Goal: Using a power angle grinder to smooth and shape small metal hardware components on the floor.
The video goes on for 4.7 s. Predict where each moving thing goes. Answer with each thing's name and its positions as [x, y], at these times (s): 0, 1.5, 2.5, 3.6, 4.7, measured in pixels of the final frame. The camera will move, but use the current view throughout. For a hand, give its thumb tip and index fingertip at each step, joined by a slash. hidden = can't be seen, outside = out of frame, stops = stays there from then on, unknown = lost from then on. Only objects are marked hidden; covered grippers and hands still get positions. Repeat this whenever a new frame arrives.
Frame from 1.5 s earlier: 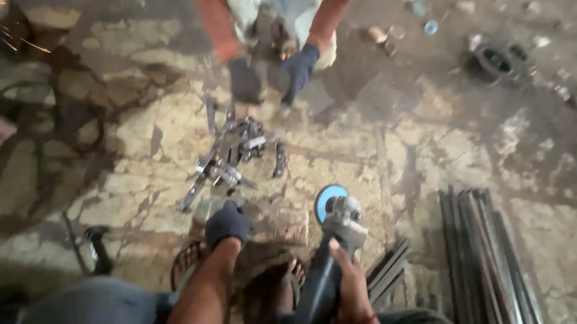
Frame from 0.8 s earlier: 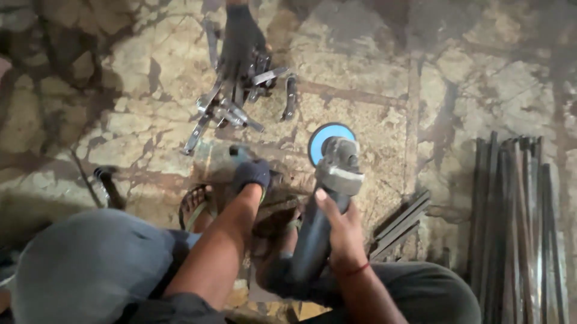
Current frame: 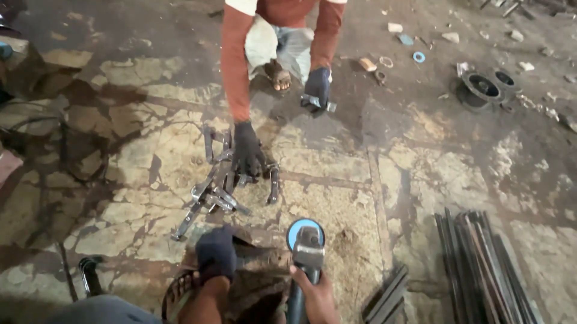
angle grinder with blue disc: [305, 268] [302, 271] [289, 275] [297, 273] [286, 270]
curved metal bracket: [240, 241] [247, 233] [248, 235] stops
right hand: [294, 269]/[296, 270] [293, 262]/[300, 268] [280, 264]/[285, 270] [288, 261]/[296, 268] [275, 258]/[281, 265]

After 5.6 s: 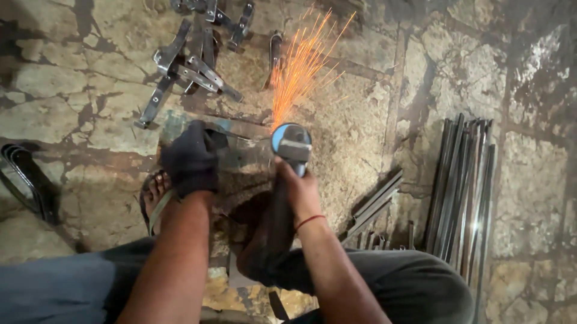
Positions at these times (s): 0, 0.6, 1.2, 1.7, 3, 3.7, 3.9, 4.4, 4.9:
angle grinder with blue disc: [288, 178] [282, 183] [283, 182] [292, 182] [286, 182] [293, 188] [294, 187] [290, 192] [289, 190]
curved metal bracket: [231, 135] [230, 134] [228, 134] [231, 131] [228, 132] [231, 123] [232, 125] [233, 121] [232, 127]
left hand: [205, 133]/[203, 133] [204, 130]/[201, 130] [207, 132]/[202, 133] [204, 129]/[198, 125] [204, 126]/[197, 125] [209, 134]/[196, 109] [203, 126]/[199, 114] [222, 122]/[209, 113] [189, 115]/[186, 117]
right hand: [279, 163]/[284, 169] [272, 171]/[275, 175] [274, 166]/[277, 171] [290, 168]/[286, 179] [295, 163]/[277, 178] [297, 166]/[285, 179] [300, 163]/[288, 180] [290, 171]/[281, 185] [288, 170]/[282, 181]

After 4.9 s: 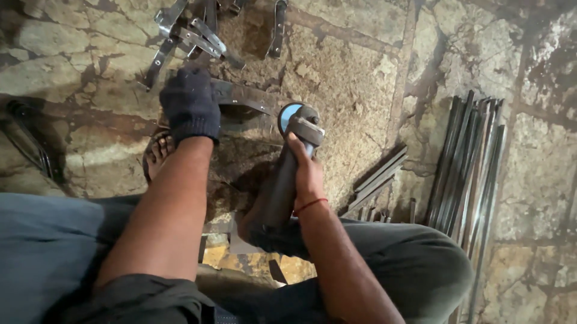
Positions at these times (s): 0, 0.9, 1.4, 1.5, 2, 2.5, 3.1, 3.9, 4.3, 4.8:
angle grinder with blue disc: [293, 157] [284, 158] [276, 157] [275, 156] [279, 162] [273, 154] [279, 160] [293, 153] [278, 145] [288, 151]
curved metal bracket: [238, 95] [247, 95] [246, 93] [249, 91] [247, 104] [246, 100] [251, 103] [250, 104] [236, 109] [241, 110]
left hand: [195, 80]/[192, 82] [227, 94]/[226, 98] [229, 100]/[230, 100] [227, 100]/[230, 98] [231, 104]/[231, 106] [229, 106]/[229, 108] [239, 103]/[234, 106] [222, 87]/[218, 90] [216, 100]/[211, 101] [216, 105]/[215, 105]
right hand: [293, 137]/[286, 150] [285, 137]/[274, 152] [283, 139]/[265, 154] [278, 139]/[262, 154] [292, 137]/[270, 150] [285, 134]/[265, 148] [278, 136]/[271, 148] [289, 133]/[288, 146] [270, 126]/[273, 135] [287, 127]/[284, 144]

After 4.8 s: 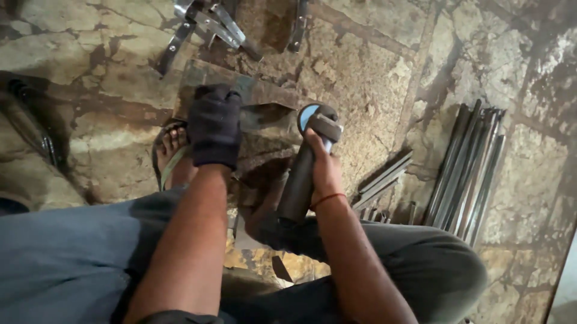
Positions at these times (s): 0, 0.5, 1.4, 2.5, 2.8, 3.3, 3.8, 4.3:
angle grinder with blue disc: [307, 156] [308, 168] [307, 166] [319, 173] [319, 167] [307, 166] [306, 168] [305, 161]
curved metal bracket: [260, 108] [272, 108] [276, 119] [267, 112] [272, 110] [271, 106] [280, 103] [286, 105]
left hand: [235, 100]/[233, 100] [251, 101]/[248, 99] [262, 106]/[262, 103] [243, 86]/[232, 100] [256, 93]/[238, 89] [249, 123]/[252, 122] [268, 108]/[260, 107] [267, 117]/[267, 113]
right hand: [310, 132]/[303, 147] [320, 145]/[299, 154] [320, 144]/[299, 153] [324, 154]/[316, 152] [323, 147]/[314, 148] [311, 148]/[304, 150] [308, 148]/[304, 147] [306, 143]/[300, 145]

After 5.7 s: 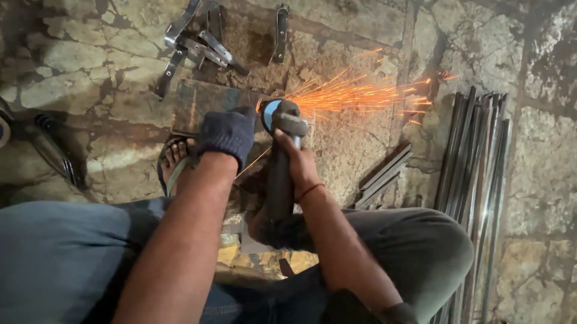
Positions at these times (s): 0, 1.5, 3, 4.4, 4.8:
curved metal bracket: [256, 109] [253, 119] [245, 124] hidden hidden
left hand: [244, 119]/[245, 117] [240, 116]/[238, 115] [223, 122]/[237, 116] [258, 112]/[255, 107] [262, 116]/[257, 108]
right hand: [280, 134]/[278, 141] [284, 141]/[283, 145] [288, 138]/[277, 151] [274, 155]/[291, 152] [274, 153]/[294, 152]

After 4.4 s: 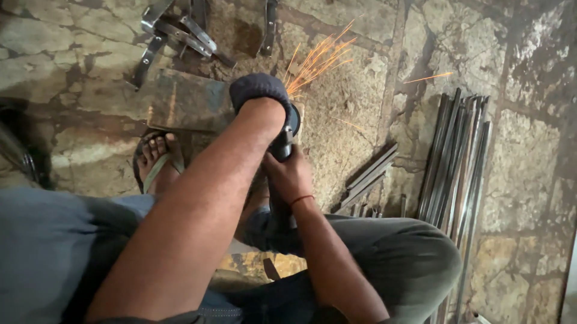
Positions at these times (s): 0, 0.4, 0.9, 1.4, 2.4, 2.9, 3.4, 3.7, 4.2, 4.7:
angle grinder with blue disc: [281, 157] [283, 156] [292, 165] [282, 163] [281, 157] [286, 166] [280, 164] [278, 162] [300, 162] [364, 182]
curved metal bracket: hidden hidden [259, 112] [244, 115] [238, 119] [240, 113] [232, 117] [231, 115] [237, 118] [245, 120]
left hand: [248, 109]/[245, 104] [252, 113]/[247, 105] [250, 110]/[238, 105] [227, 119]/[220, 115] [219, 121]/[218, 119] [225, 107]/[215, 101] [210, 111]/[207, 107] [210, 110]/[205, 106] [215, 103]/[212, 105] [223, 108]/[223, 110]
right hand: [266, 155]/[283, 151] [265, 152]/[285, 150] [287, 144]/[285, 154] [291, 140]/[273, 157] [291, 133]/[275, 147] [295, 141]/[279, 160] [291, 138]/[271, 156] [287, 139]/[270, 154] [307, 142]/[293, 155] [374, 162]/[352, 164]

